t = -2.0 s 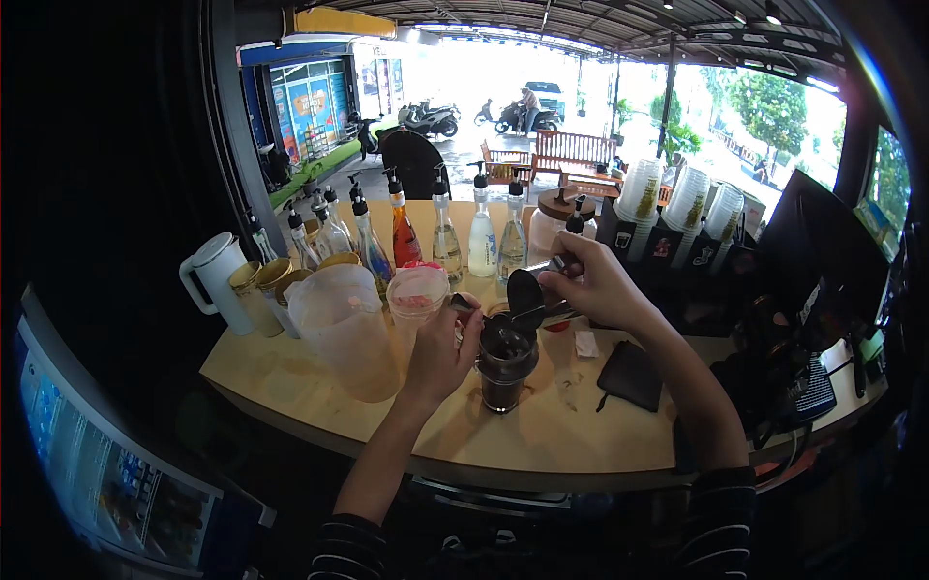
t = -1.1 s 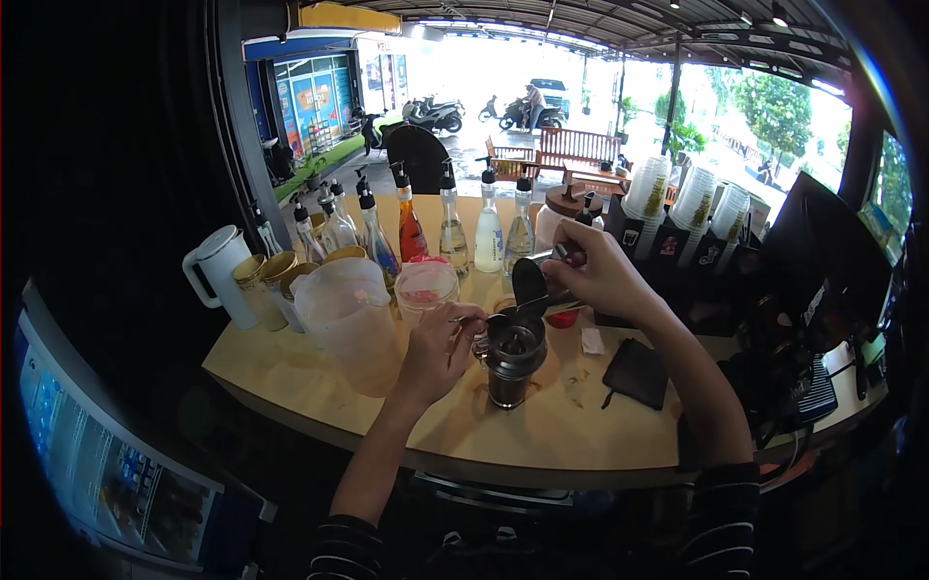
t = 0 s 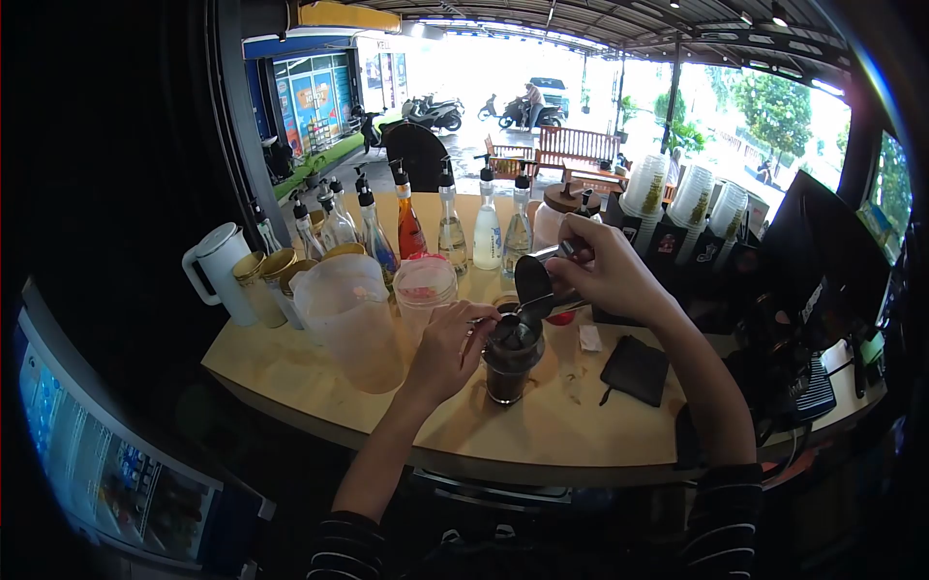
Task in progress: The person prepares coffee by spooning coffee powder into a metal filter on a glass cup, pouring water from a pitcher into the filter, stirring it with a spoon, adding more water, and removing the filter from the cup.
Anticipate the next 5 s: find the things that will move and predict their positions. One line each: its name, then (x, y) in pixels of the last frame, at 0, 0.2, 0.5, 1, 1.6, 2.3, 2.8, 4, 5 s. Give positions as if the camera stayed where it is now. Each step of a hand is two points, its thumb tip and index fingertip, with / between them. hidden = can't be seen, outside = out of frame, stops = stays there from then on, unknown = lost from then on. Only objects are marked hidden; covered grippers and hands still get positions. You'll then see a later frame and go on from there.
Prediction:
small steel pitcher: (543, 283) (550, 287) (560, 285) (566, 333) (560, 339) stops
metal coffee filter: (512, 339) (512, 339) (512, 339) (512, 339) (512, 339) (511, 336) (515, 330) (513, 317) (505, 312)
metal spoon: (502, 316) (500, 316) (498, 315) (500, 318) (514, 327) (534, 331) (530, 333) (545, 314) (579, 377)
left hand: (488, 326)/(493, 314) (484, 324)/(488, 313) (482, 324)/(485, 313) (484, 321)/(488, 314) (505, 332)/(511, 323) (481, 335)/(481, 345) (479, 330)/(487, 344) (487, 330)/(483, 332) (478, 309)/(476, 320)
right hand: (553, 262)/(574, 251) (557, 272)/(573, 257) (569, 270)/(588, 260) (589, 313)/(600, 322) (571, 323)/(578, 301) (539, 337)/(547, 329) (538, 358)/(538, 340) (559, 297)/(549, 304) (603, 371)/(601, 372)

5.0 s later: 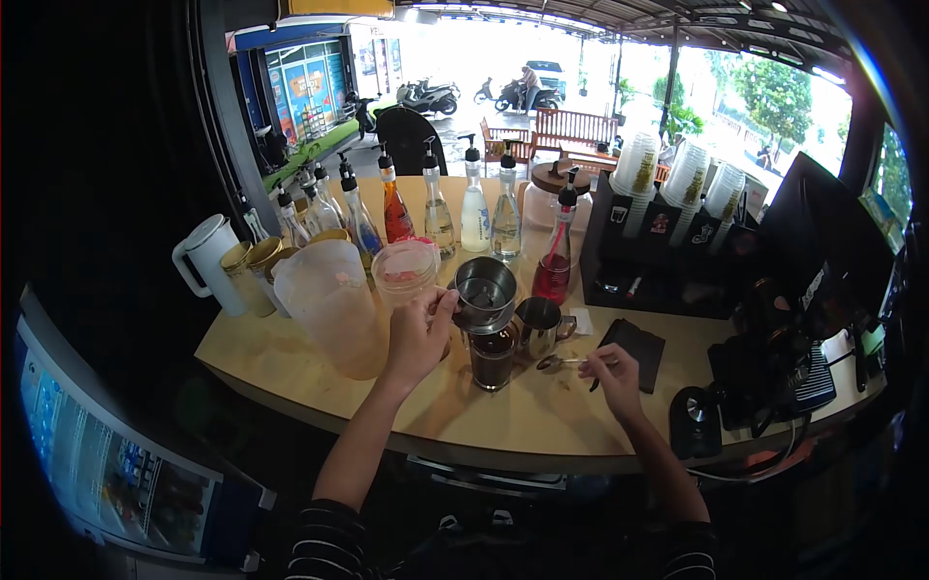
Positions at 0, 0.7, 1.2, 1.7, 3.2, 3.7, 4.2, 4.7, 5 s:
metal coffee filter: (485, 294) (492, 306) (494, 319) stops
metal spoon: (566, 362) (550, 376) stops
clear coffee powder jar: (408, 283) (408, 283) (408, 283) (408, 283) (417, 314) (423, 315) (423, 313) (412, 303) (413, 301)
white plastic spoon: hidden hidden hidden hidden hidden hidden (425, 294) (473, 272) (538, 292)
left hand: (454, 292)/(454, 303) (458, 305)/(458, 321) (461, 320)/(462, 331) (433, 345)/(383, 320) (440, 356)/(397, 317) stops
right hand: (592, 356)/(590, 357) (564, 386)/(569, 379) (562, 393)/(565, 386) (570, 368)/(575, 360) (429, 327)/(432, 312) (426, 323)/(429, 315) (441, 290)/(440, 287) (510, 280)/(509, 269) (573, 305)/(573, 294)

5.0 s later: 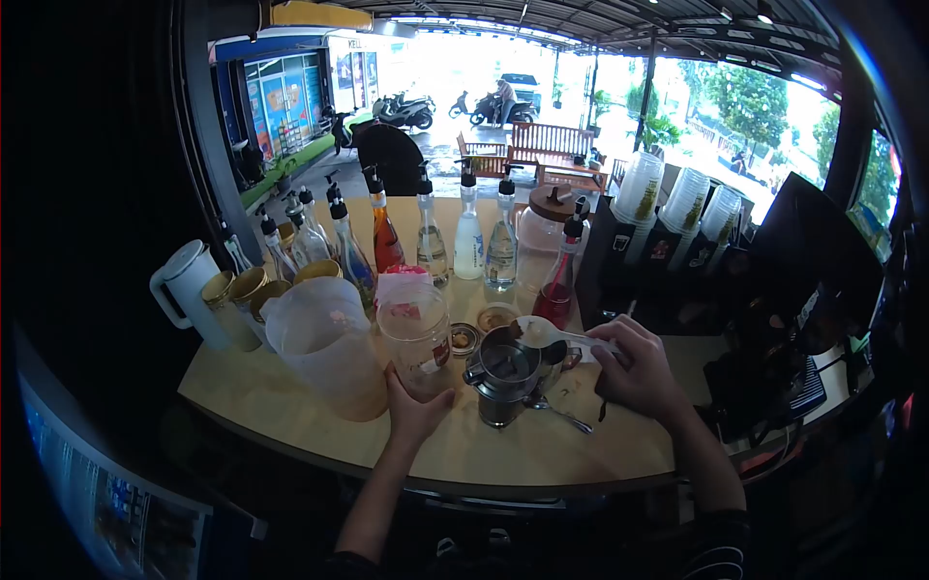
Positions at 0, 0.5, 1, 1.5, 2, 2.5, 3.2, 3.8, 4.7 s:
small steel pitcher: (549, 362) (549, 362) (549, 362) (549, 362) (549, 362) (549, 362) (549, 362) (549, 362) (592, 340)
white plastic spoon: (559, 336) (559, 342) (546, 335) (561, 344) (542, 360) (550, 340) (460, 299) hidden hidden
right hand: (596, 350)/(595, 337) (594, 361)/(593, 346) (581, 357)/(579, 338) (594, 366)/(591, 351) (579, 386)/(573, 367) (587, 367)/(580, 348) (524, 319)/(497, 296) (576, 346)/(578, 332) (610, 321)/(625, 325)

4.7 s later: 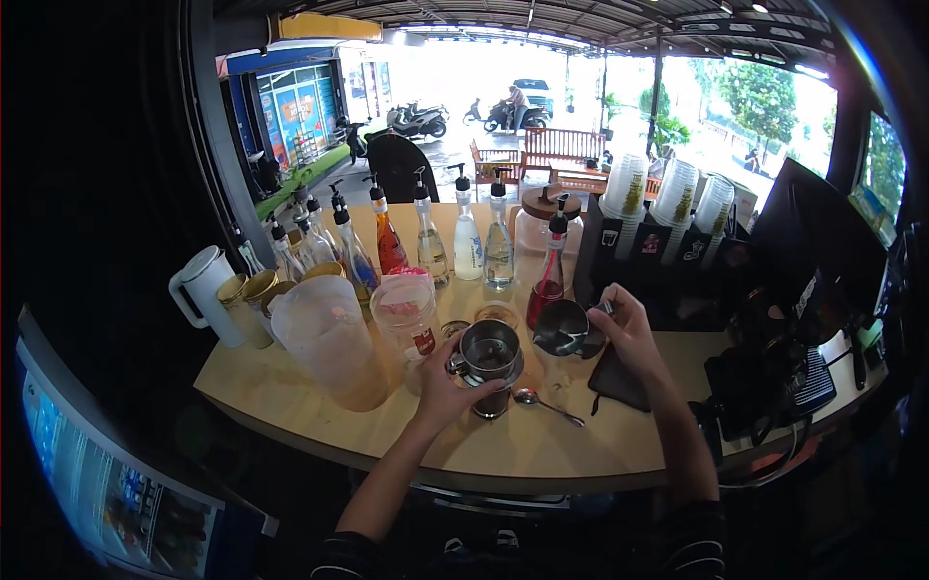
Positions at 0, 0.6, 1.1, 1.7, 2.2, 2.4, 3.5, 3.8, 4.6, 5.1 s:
small steel pitcher: (565, 328) (522, 306) (501, 307) (497, 306) (502, 298) (498, 294) (509, 301) (500, 296) (540, 307) (572, 324)
metal coffee filter: (489, 354) (488, 354) (488, 353) (487, 353) (488, 353) (488, 352) (492, 350) (496, 350) (487, 334) (487, 335)
left hand: (501, 382)/(472, 333) (501, 384)/(472, 332) (502, 383)/(472, 330) (501, 383)/(472, 331) (502, 383)/(474, 332) (502, 383)/(474, 332) (500, 382)/(470, 327) (504, 384)/(475, 328) (498, 365)/(471, 309) (489, 366)/(468, 308)
right hand: (587, 310)/(603, 314) (534, 288)/(553, 278) (513, 291)/(531, 279) (512, 288)/(530, 275) (516, 278)/(533, 266) (512, 272)/(529, 262) (526, 274)/(548, 266) (512, 269)/(535, 261) (545, 272)/(562, 261) (588, 290)/(603, 297)

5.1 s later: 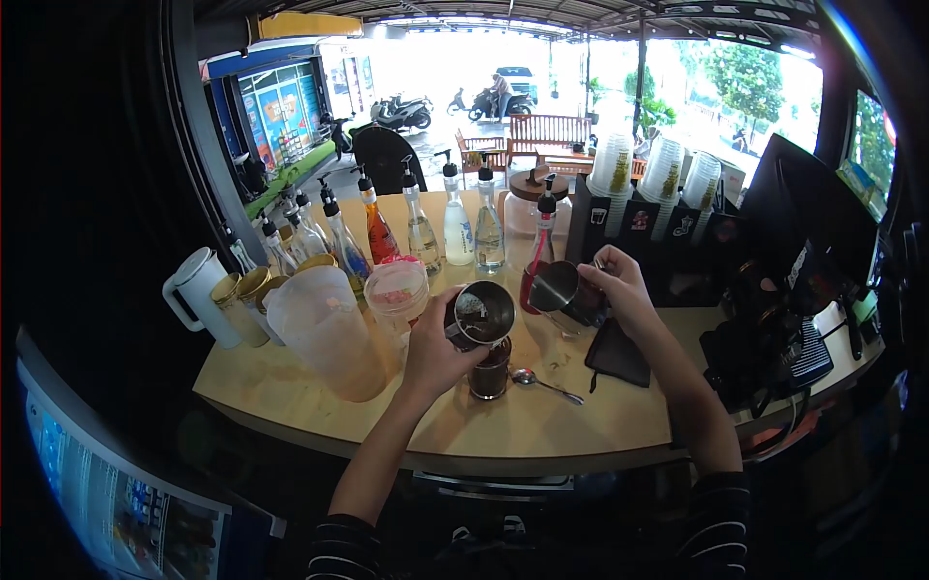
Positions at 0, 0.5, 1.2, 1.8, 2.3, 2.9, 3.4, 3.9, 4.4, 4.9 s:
small steel pitcher: (565, 291) (563, 342) (540, 360) stops
metal spoon: (546, 386) (546, 386) (538, 379) (501, 312) (495, 316) (497, 320) (502, 321) (505, 315) (508, 310) (493, 311)
left hand: (485, 346)/(461, 289) (485, 346)/(463, 287) (492, 349)/(459, 295) (508, 353)/(472, 295) (501, 350)/(467, 294) (495, 347)/(468, 290) (501, 348)/(474, 293) stops
right hand: (579, 266)/(594, 272) (582, 321)/(592, 328) (557, 395)/(557, 388) (533, 328)/(518, 304) (527, 332)/(515, 319) (527, 336)/(510, 325) (530, 335)/(512, 321) (536, 331)/(520, 317) (530, 323)/(522, 314) (526, 326)/(517, 317)

